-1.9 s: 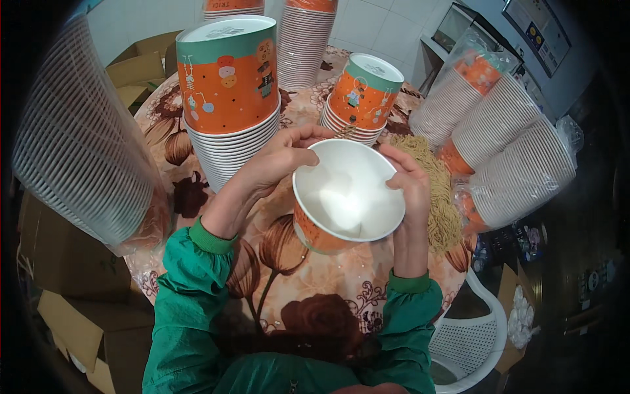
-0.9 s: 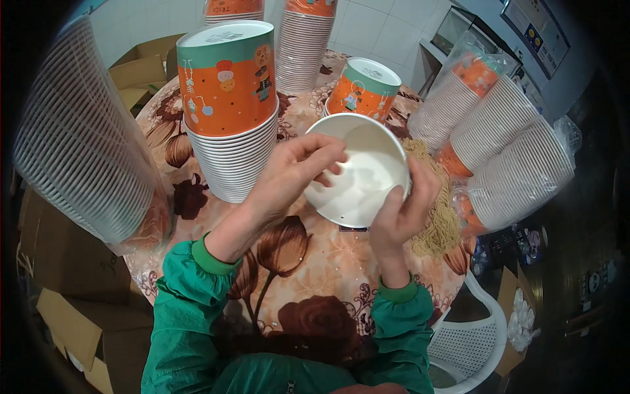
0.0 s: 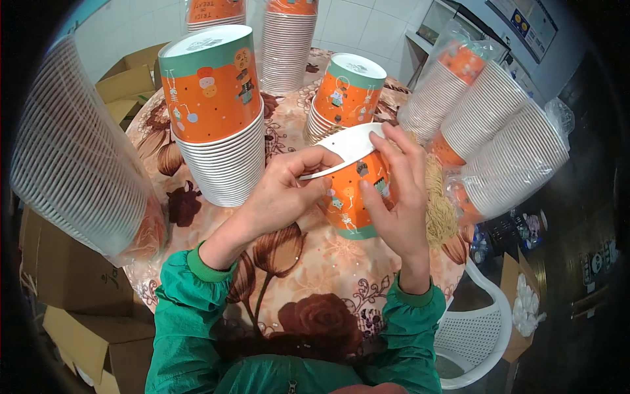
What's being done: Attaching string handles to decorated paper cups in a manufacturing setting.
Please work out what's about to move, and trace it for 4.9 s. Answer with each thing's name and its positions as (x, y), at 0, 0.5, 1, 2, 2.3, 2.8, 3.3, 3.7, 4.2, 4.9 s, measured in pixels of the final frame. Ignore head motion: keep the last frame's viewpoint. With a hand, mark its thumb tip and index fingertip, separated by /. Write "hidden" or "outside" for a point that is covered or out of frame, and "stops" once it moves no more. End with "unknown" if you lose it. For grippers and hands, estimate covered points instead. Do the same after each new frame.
orange and green paper cup: (354, 183) (343, 176) (339, 139) (333, 144) (332, 140) (324, 137) (332, 140) (347, 173) (344, 171) (335, 153)
left hand: (334, 182)/(345, 166) (326, 177)/(335, 155) (333, 175)/(334, 143) (331, 166)/(330, 150) (332, 170)/(331, 151) (334, 175)/(332, 153) (329, 169)/(329, 149) (335, 179)/(338, 161) (338, 186)/(342, 168) (310, 153)/(314, 136)
right hand: (371, 181)/(377, 139) (359, 185)/(365, 165) (344, 177)/(356, 153) (343, 179)/(348, 152) (343, 178)/(347, 151) (348, 178)/(347, 161) (350, 178)/(350, 151) (349, 176)/(358, 159) (358, 172)/(363, 160) (376, 161)/(385, 141)

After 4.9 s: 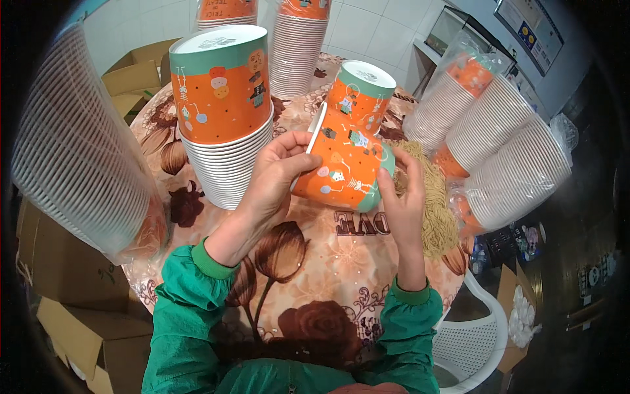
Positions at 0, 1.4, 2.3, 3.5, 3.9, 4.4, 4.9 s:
orange and green paper cup: (344, 161) (336, 160) (360, 170) (351, 174) (361, 164) (342, 146) (353, 139)
left hand: (319, 159)/(324, 142) (319, 149)/(324, 135) (336, 191)/(348, 174) (340, 181)/(343, 157) (323, 172)/(332, 156) (325, 180)/(334, 173) (331, 185)/(346, 167)
right hand: (383, 170)/(393, 150) (383, 173)/(388, 145) (413, 168)/(410, 158) (399, 169)/(405, 153) (408, 168)/(410, 159) (389, 169)/(397, 149) (378, 187)/(379, 178)

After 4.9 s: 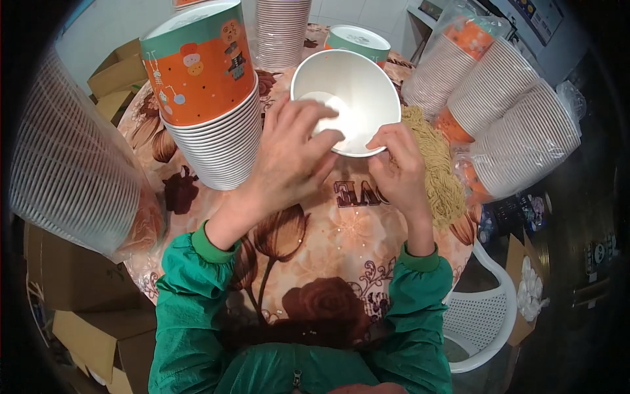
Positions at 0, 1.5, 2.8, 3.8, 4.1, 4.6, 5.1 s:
orange and green paper cup: (346, 106) (355, 129) (343, 126) (315, 129) (311, 132) (314, 133) (318, 133)
left hand: (326, 157)/(340, 135) (294, 95)/(307, 103) (335, 136)/(292, 104) (336, 166)/(329, 160) (335, 170)/(332, 166) (331, 171)/(327, 169) (348, 181)/(354, 171)
right hand: (377, 155)/(378, 146) (380, 159)/(394, 111) (344, 170)/(405, 104) (322, 185)/(363, 121) (339, 187)/(356, 140) (396, 173)/(399, 175) (385, 177)/(388, 179)

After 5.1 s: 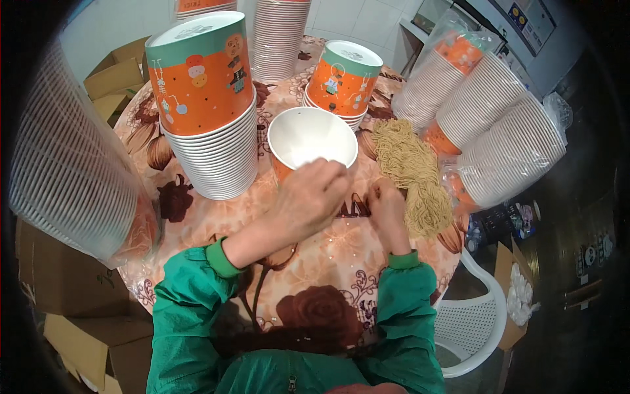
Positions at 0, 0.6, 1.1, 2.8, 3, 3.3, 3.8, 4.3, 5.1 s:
orange and green paper cup: (311, 146) (311, 146) (311, 146) (311, 146) (311, 146) (313, 144) (320, 156) (350, 160) (342, 129)
piece of tan string: hidden (342, 204) (348, 194) (330, 184) (333, 183) (354, 173) (382, 166) (383, 190) (379, 192)
left hand: (341, 191)/(346, 182) (336, 213)/(356, 186) (333, 192)/(327, 193) (322, 185)/(326, 175) (326, 184)/(322, 174) (330, 176)/(332, 164) (325, 163)/(322, 153) (340, 176)/(340, 151) (342, 172)/(330, 159)
right hand: (375, 187)/(378, 189) (349, 207)/(350, 202) (367, 201)/(370, 197) (342, 184)/(337, 171) (343, 182)/(340, 176) (358, 174)/(358, 173) (382, 170)/(384, 169) (378, 190)/(388, 186) (376, 179)/(385, 179)

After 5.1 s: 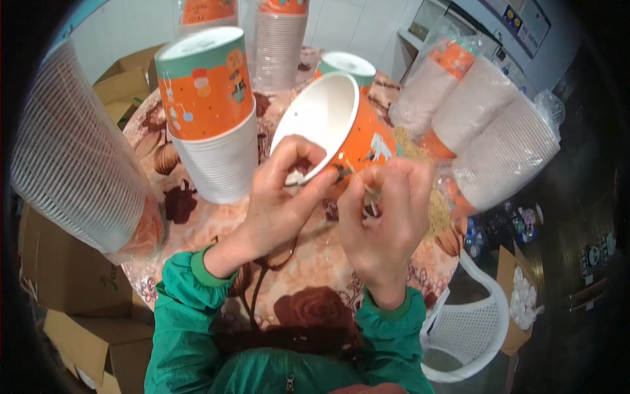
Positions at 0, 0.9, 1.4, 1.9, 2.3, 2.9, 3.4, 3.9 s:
orange and green paper cup: (333, 136) (328, 133) (326, 131) (326, 133) (308, 124) (293, 117) (303, 131) (288, 151)
piece of tan string: (364, 191) (361, 188) (359, 186) (360, 188) (347, 173) (337, 159) (347, 161) (341, 165)
left hand: (332, 175)/(321, 163) (334, 179)/(325, 168) (333, 180)/(324, 170) (334, 183)/(328, 174) (331, 182)/(327, 174) (326, 186)/(326, 173) (339, 186)/(339, 174) (329, 172)/(334, 153)
right hand: (362, 180)/(368, 179) (353, 184)/(364, 182) (351, 183)/(361, 180) (355, 179)/(361, 176) (352, 178)/(356, 173) (344, 163)/(344, 161) (351, 161)/(350, 165) (344, 167)/(348, 170)

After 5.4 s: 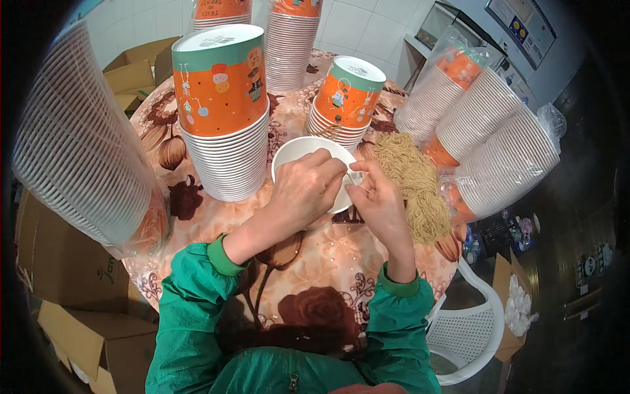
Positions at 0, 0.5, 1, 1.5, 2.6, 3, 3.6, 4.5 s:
orange and green paper cup: (313, 173) (313, 169) (334, 165) (337, 157) stops
piece of tan string: (349, 177) (359, 180) (355, 194) (344, 178) (345, 195) (341, 195) stops
left hand: (340, 175)/(342, 172) (337, 209)/(345, 198) (315, 205)/(317, 200) (309, 164)/(316, 157) (346, 193)/(341, 200) (335, 207)/(336, 207) (334, 197)/(329, 201) (338, 194)/(338, 191)
right hand: (354, 180)/(358, 170) (371, 170)/(366, 175) (365, 183)/(358, 179) (351, 179)/(346, 173) (346, 217)/(340, 201) (353, 207)/(351, 203) (345, 211)/(345, 207) (340, 213)/(343, 208)

